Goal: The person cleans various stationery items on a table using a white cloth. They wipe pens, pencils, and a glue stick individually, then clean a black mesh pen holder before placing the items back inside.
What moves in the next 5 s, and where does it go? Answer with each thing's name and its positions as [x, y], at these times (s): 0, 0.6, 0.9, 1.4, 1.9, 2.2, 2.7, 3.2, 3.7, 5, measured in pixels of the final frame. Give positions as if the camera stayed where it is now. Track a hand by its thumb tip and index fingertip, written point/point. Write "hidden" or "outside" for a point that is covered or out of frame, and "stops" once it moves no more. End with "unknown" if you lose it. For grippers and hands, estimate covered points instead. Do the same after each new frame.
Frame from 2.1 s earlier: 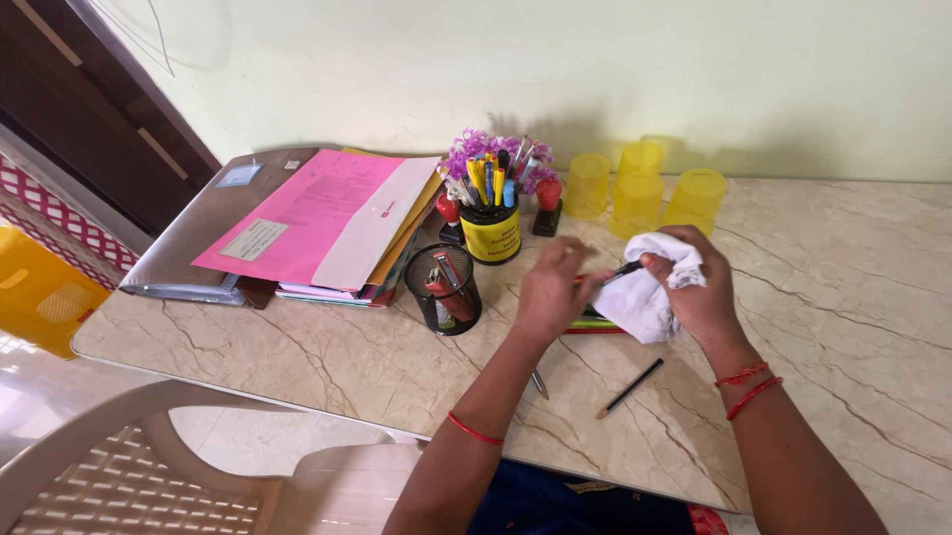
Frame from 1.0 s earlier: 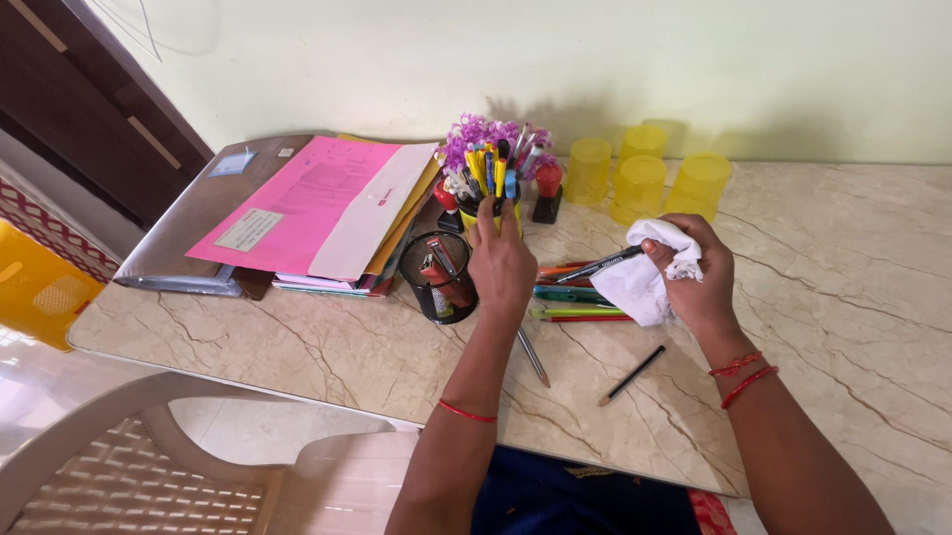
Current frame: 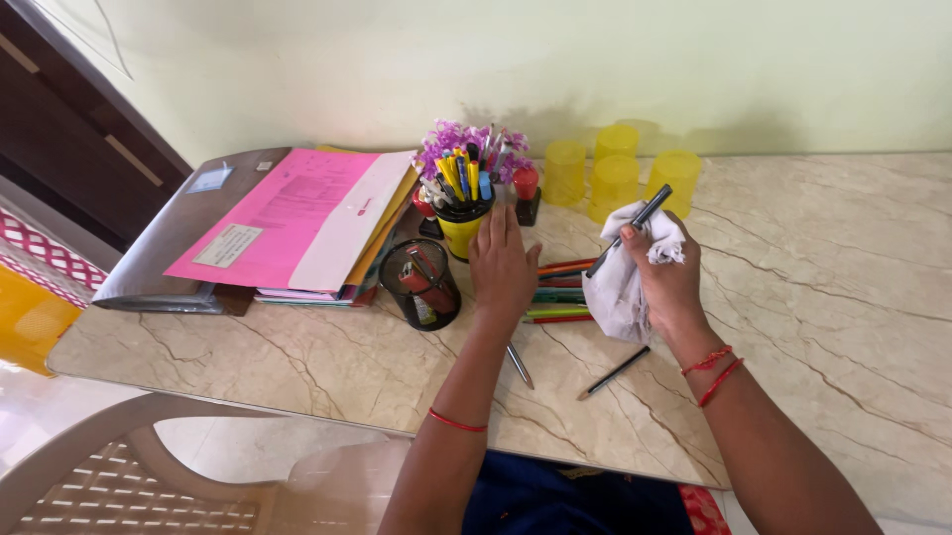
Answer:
white cloth: [625, 276] [618, 274] [615, 275] [591, 297] [600, 308] [596, 314] [597, 294] [594, 296] [593, 298] [586, 293]
black pen: [629, 230] [624, 230] [619, 231] [556, 248] [538, 244] [565, 247] [586, 238] [581, 241] [582, 242] [606, 240]
yellow and black pen holder: [463, 229] [457, 226] [452, 227] [460, 229] [460, 229] [460, 229] [465, 218] [459, 222] [484, 215] [495, 227]
left hand: [538, 247]/[508, 205] [528, 235]/[500, 208] [523, 249]/[475, 212] [559, 241]/[560, 247] [503, 225]/[518, 224] [544, 240]/[558, 228] [506, 239]/[462, 203] [519, 249]/[486, 214] [521, 251]/[497, 228] [518, 232]/[465, 189]
right hand: [622, 229]/[625, 217] [618, 230]/[623, 218] [613, 230]/[616, 217] [568, 287]/[574, 258] [565, 277]/[579, 260] [575, 278]/[581, 261] [582, 262]/[593, 246] [578, 267]/[588, 247] [577, 269]/[588, 246] [587, 259]/[597, 247]

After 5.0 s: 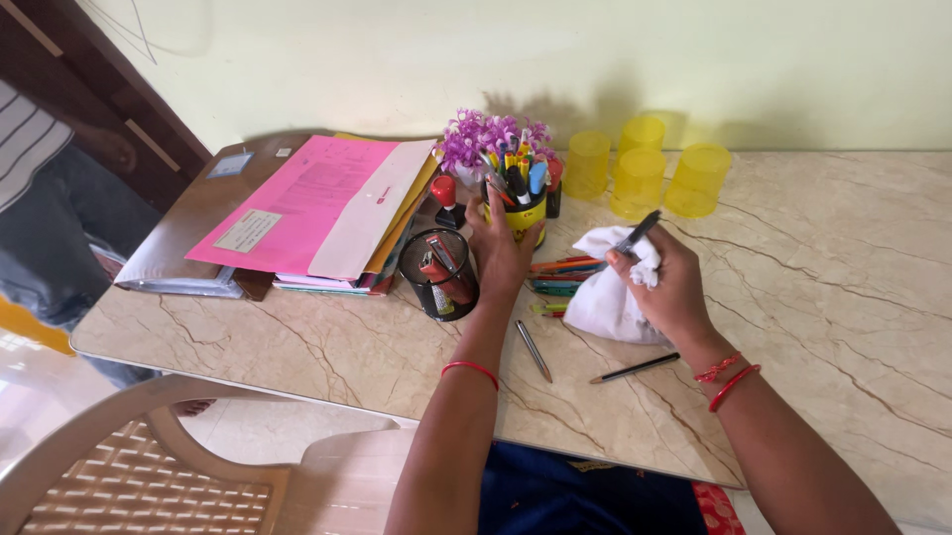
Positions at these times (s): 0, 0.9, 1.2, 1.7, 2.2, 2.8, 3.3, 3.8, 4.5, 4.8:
white cloth: [610, 290] [595, 299] [584, 266] [582, 264] [600, 235] [702, 276] [719, 288] [634, 229] [599, 269] [619, 245]
black pen: [634, 236] [608, 241] [586, 199] [565, 190] hidden hidden hidden hidden hidden hidden
orange pen: [564, 266] [564, 266] [564, 266] [564, 266] [564, 266] [564, 266] [600, 259] [606, 246] [554, 224] [539, 219]
left hand: [541, 226]/[489, 180] [515, 208]/[511, 205] [533, 219]/[516, 212] [532, 217]/[521, 206] [547, 233]/[511, 193] [558, 233]/[543, 228] [547, 268]/[561, 263] [573, 252]/[575, 244] [571, 234]/[580, 229] [532, 213]/[553, 220]
right hand: [612, 256]/[623, 244] [590, 247]/[599, 237] [573, 204]/[586, 192] [545, 199]/[564, 180] [578, 180]/[598, 151] [711, 225]/[703, 187] [753, 258]/[744, 220] [643, 238]/[651, 222] [614, 279]/[597, 252] [633, 258]/[625, 233]

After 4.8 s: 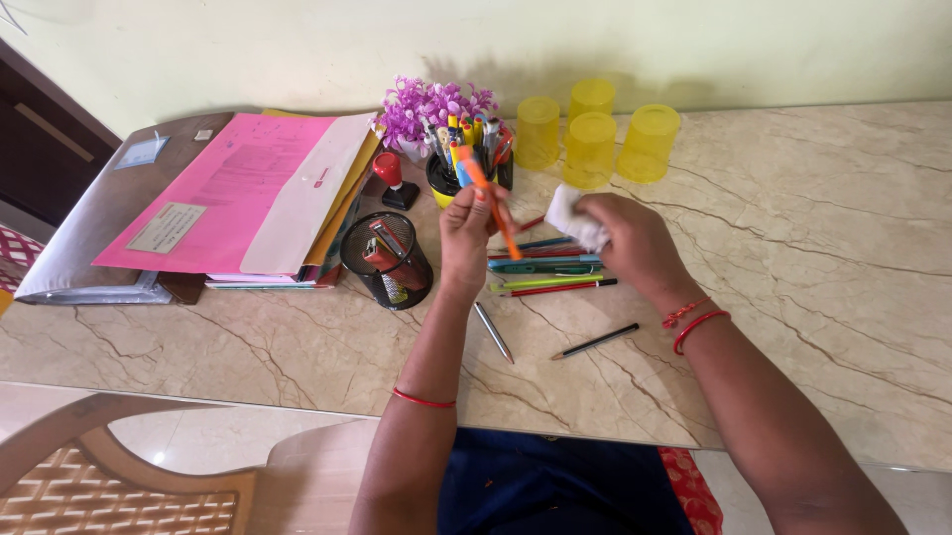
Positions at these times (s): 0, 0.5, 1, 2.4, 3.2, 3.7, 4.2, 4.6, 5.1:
white cloth: [576, 220] [596, 255] [576, 208] [586, 222] [592, 188] [611, 182] [593, 198] [591, 205] [564, 257]
orange pen: [489, 202] [562, 224] hidden [548, 231] [531, 192] [517, 173] [516, 204] [544, 221] [516, 202]
left hand: [483, 190]/[506, 197] [557, 237]/[562, 223] [545, 239]/[549, 228] [554, 237]/[549, 223] [524, 207]/[522, 204] [510, 200]/[514, 198] [511, 198]/[516, 201] [540, 229]/[543, 226] [511, 203]/[516, 205]
right hand: [591, 233]/[582, 207] [567, 227]/[577, 209] [583, 233]/[581, 193] [601, 214]/[592, 194] [604, 202]/[611, 161] [638, 177]/[634, 170] [641, 172]/[621, 162] [622, 183]/[609, 163] [577, 256]/[555, 247]

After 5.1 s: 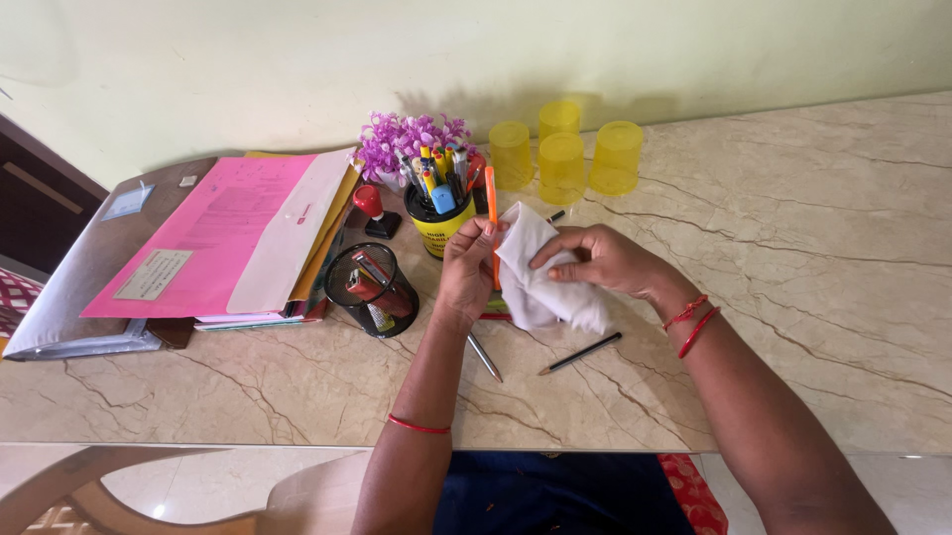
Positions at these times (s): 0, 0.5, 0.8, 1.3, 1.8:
white cloth: [544, 275] [537, 244] [537, 261] [556, 242] [558, 231]
orange pen: [492, 226] [542, 226] [557, 224] [566, 217] [575, 209]
left hand: [489, 227]/[495, 228] [535, 244]/[536, 243] [538, 247]/[542, 246] [526, 268]/[540, 244] [517, 254]/[525, 244]
right hand: [556, 273]/[535, 266] [570, 233]/[562, 179] [554, 236]/[547, 212] [579, 220]/[576, 196] [583, 213]/[581, 192]

